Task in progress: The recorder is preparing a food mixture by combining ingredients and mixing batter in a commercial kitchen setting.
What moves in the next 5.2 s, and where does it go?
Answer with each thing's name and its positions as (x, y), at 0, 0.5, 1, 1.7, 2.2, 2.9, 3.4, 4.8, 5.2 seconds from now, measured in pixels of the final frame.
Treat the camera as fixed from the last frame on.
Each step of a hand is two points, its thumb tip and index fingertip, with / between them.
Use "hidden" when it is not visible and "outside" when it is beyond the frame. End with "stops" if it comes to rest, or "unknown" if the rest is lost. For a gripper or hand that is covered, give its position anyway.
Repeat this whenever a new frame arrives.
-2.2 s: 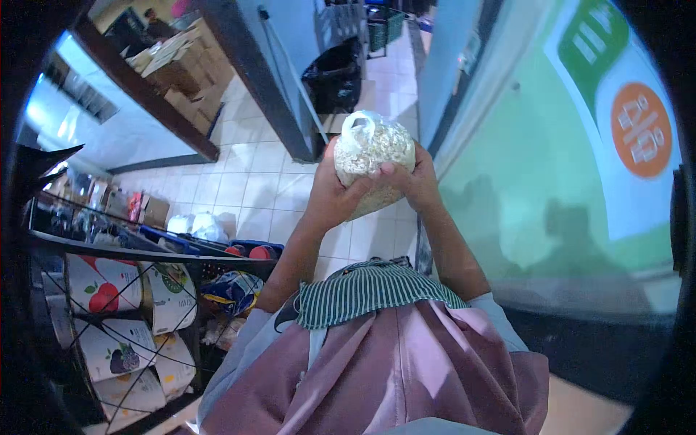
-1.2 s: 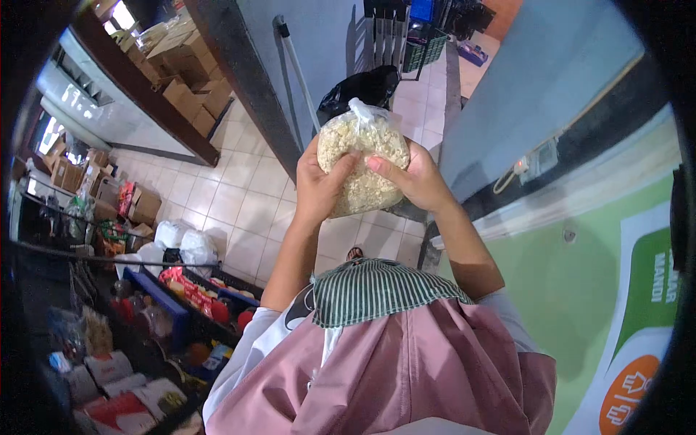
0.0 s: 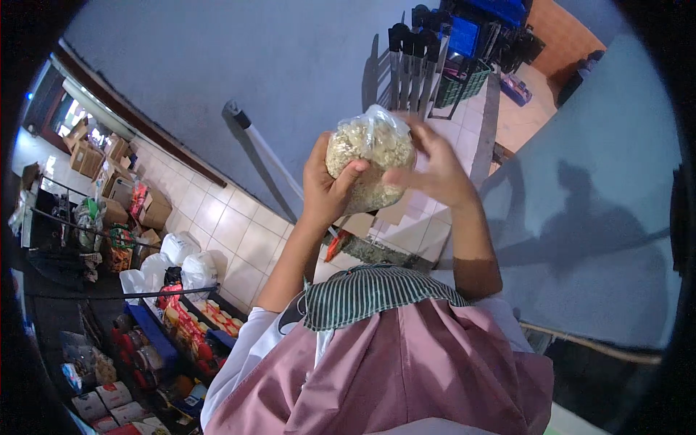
clear plastic bag of pale crumbs: (370, 159) (407, 140) (415, 119) (398, 91) (399, 101) (405, 108) (425, 95) (413, 84) (417, 92)
left hand: (367, 159)/(352, 143) (408, 141)/(397, 121) (373, 69)/(389, 82) (376, 83)/(389, 80) (384, 94)/(398, 90) (395, 99)/(406, 95) (376, 67)/(393, 64) (399, 70)/(412, 66) (412, 78)/(424, 79)
right hand: (385, 164)/(388, 127) (426, 107)/(416, 98) (430, 94)/(429, 67) (389, 97)/(385, 77) (389, 96)/(391, 88) (397, 96)/(402, 96) (451, 88)/(433, 88) (400, 97)/(408, 95) (405, 91)/(415, 96)

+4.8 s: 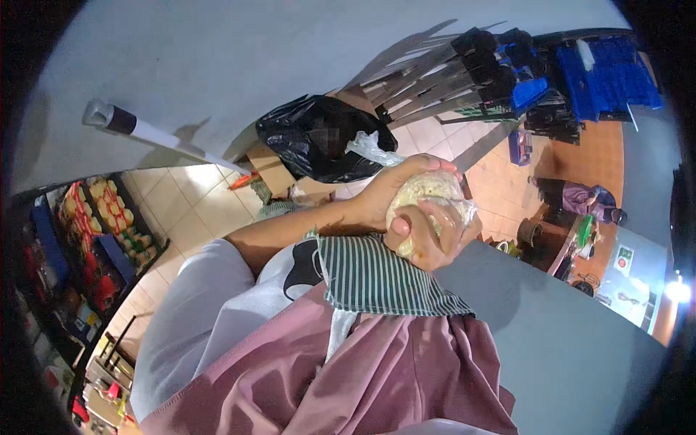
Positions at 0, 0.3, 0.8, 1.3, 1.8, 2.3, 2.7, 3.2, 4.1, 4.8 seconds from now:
clear plastic bag of pale crumbs: (425, 207) (420, 216) (415, 224) (413, 216) (410, 206) (419, 180) (392, 194) (213, 262) (168, 399) (122, 391)
left hand: (431, 166)/(452, 168) (436, 175)/(447, 187) (437, 183)/(446, 190) (439, 172)/(445, 189) (422, 146)/(424, 183) (403, 134)/(420, 155) (399, 191)/(402, 186) (139, 292)/(156, 270) (163, 402)/(166, 396) (117, 389)/(120, 386)
right hand: (391, 213)/(406, 208) (403, 228)/(412, 222) (408, 232)/(414, 236) (409, 236)/(415, 234) (404, 226)/(411, 227) (445, 185)/(436, 189) (417, 175)/(386, 157) (246, 201)/(209, 222) (159, 334)/(163, 327) (119, 357)/(118, 351)

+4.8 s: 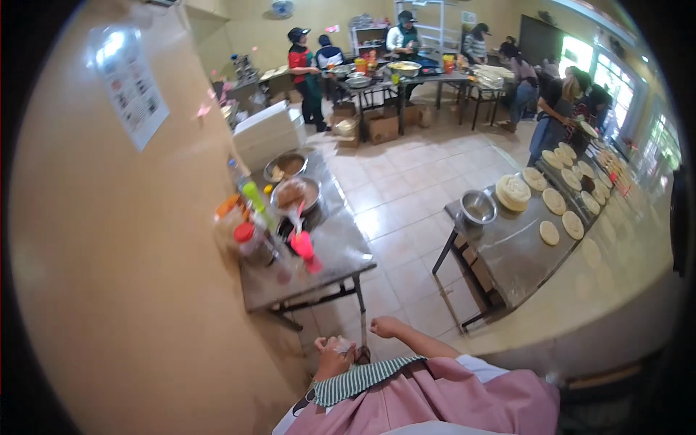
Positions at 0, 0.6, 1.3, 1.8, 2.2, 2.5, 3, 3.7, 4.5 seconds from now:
clear plastic bag of pale crumbs: (343, 350) (391, 214) (403, 138) (412, 104) (417, 85) (416, 78) (393, 54) (391, 49) (383, 63)
left hand: (353, 345)/(355, 354) (398, 208)/(387, 212) (409, 136)/(409, 131) (392, 119)/(389, 122) (380, 121)/(377, 126) (389, 108)/(386, 112) (385, 80)/(397, 84) (382, 90)/(379, 90) (381, 76)/(387, 77)
right hand: (371, 331)/(376, 329) (420, 256)/(422, 259) (404, 140)/(404, 140) (415, 100)/(419, 103) (421, 82)/(423, 87) (420, 75)/(421, 79) (399, 52)/(402, 55) (397, 44)/(399, 46) (383, 48)/(386, 50)

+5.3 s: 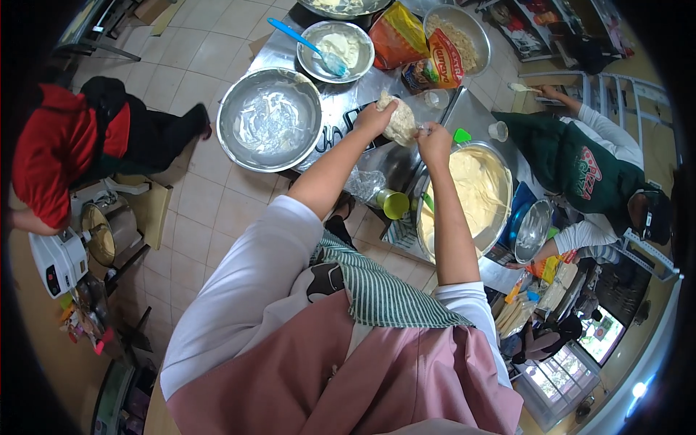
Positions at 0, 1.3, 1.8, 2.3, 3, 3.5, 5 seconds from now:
left hand: (398, 103)/(384, 110) (333, 203)/(324, 213) (318, 201)/(311, 206) (317, 200)/(310, 205) (388, 142)/(387, 114) (361, 192)/(352, 164) (307, 211)/(300, 191)
right hand: (422, 130)/(422, 128) (419, 123)/(442, 112) (421, 123)/(446, 110) (437, 120)/(450, 104) (425, 124)/(425, 124) (445, 119)/(442, 94) (434, 119)/(432, 116)

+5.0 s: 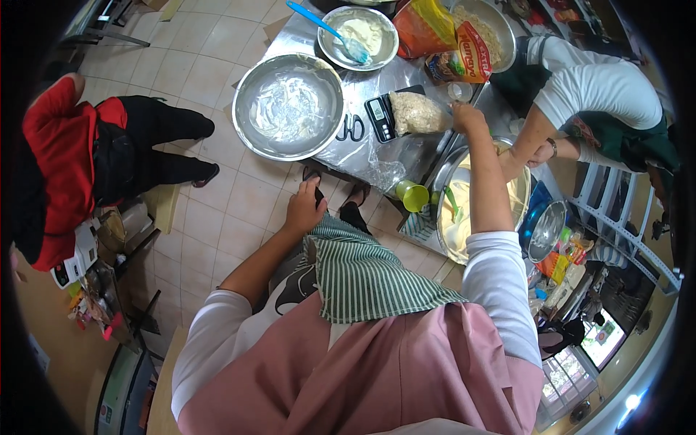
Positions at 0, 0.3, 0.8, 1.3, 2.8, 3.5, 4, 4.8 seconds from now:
clear plastic bag of pale crumbs: (419, 114) (420, 114) (417, 165) (223, 330) (126, 333) (110, 323) stops
steel bowl of brown batter: hidden hidden (88, 276) (88, 276) (88, 276) (88, 276) (91, 267) (98, 254)
batter-coated wooden spatula: hidden hidden hidden hidden (84, 323) (84, 295) (76, 284) (88, 275)
left hand: (325, 201)/(318, 180) (320, 205)/(314, 186) (327, 219)/(315, 192) (255, 326)/(210, 304) (123, 339)/(123, 337) (105, 319)/(105, 319) (98, 320)/(94, 320) (106, 281)/(107, 279)
right hand: (456, 114)/(454, 110) (456, 121)/(457, 117) (449, 146)/(449, 141) (196, 351)/(193, 356) (105, 336)/(106, 333) (96, 293)/(94, 291) (81, 280)/(80, 275) (93, 271)/(96, 266)

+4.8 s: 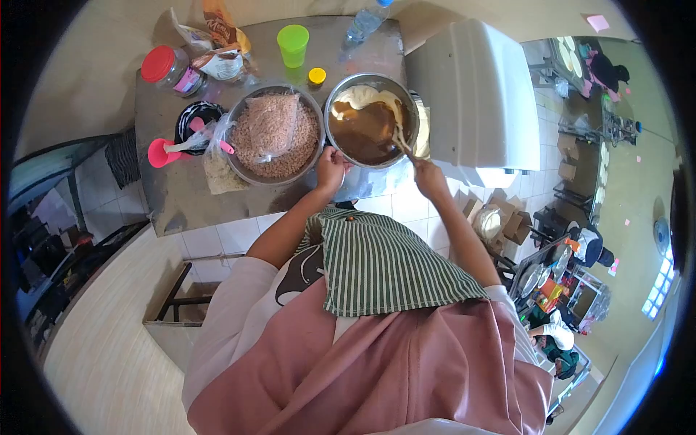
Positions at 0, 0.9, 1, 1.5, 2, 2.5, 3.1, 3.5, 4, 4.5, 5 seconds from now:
steel bowl of brown batter: (371, 121) (365, 122) (365, 122) (365, 122) (366, 122) (347, 135) (351, 134) (347, 133) (353, 134) (354, 134) (361, 138)
batter-coated wooden spatula: (403, 145) (410, 137) (404, 155) (389, 131) (385, 138) (381, 121) (373, 167) (368, 121) (386, 159) (373, 111) (380, 163)
steel bowl of brown cereal topped with a plastic bag: (274, 135) (274, 135) (274, 135) (268, 136) (253, 109) stops
left hand: (338, 152)/(341, 153) (338, 151)/(335, 153) (344, 155)/(338, 152) (319, 159)/(318, 155) (301, 147)/(294, 134) (311, 153)/(308, 156) (319, 165)/(321, 168) (299, 143)/(298, 145) (325, 168)/(324, 166) (311, 147)/(307, 149) (335, 174)/(335, 174)
right hand: (417, 163)/(416, 163) (432, 158)/(433, 159) (417, 172)/(419, 173) (408, 143)/(410, 141) (404, 149)/(405, 144) (403, 129)/(394, 120) (397, 179)/(395, 172) (399, 126)/(395, 119) (407, 173)/(406, 167) (402, 115)/(400, 110) (406, 177)/(402, 164)

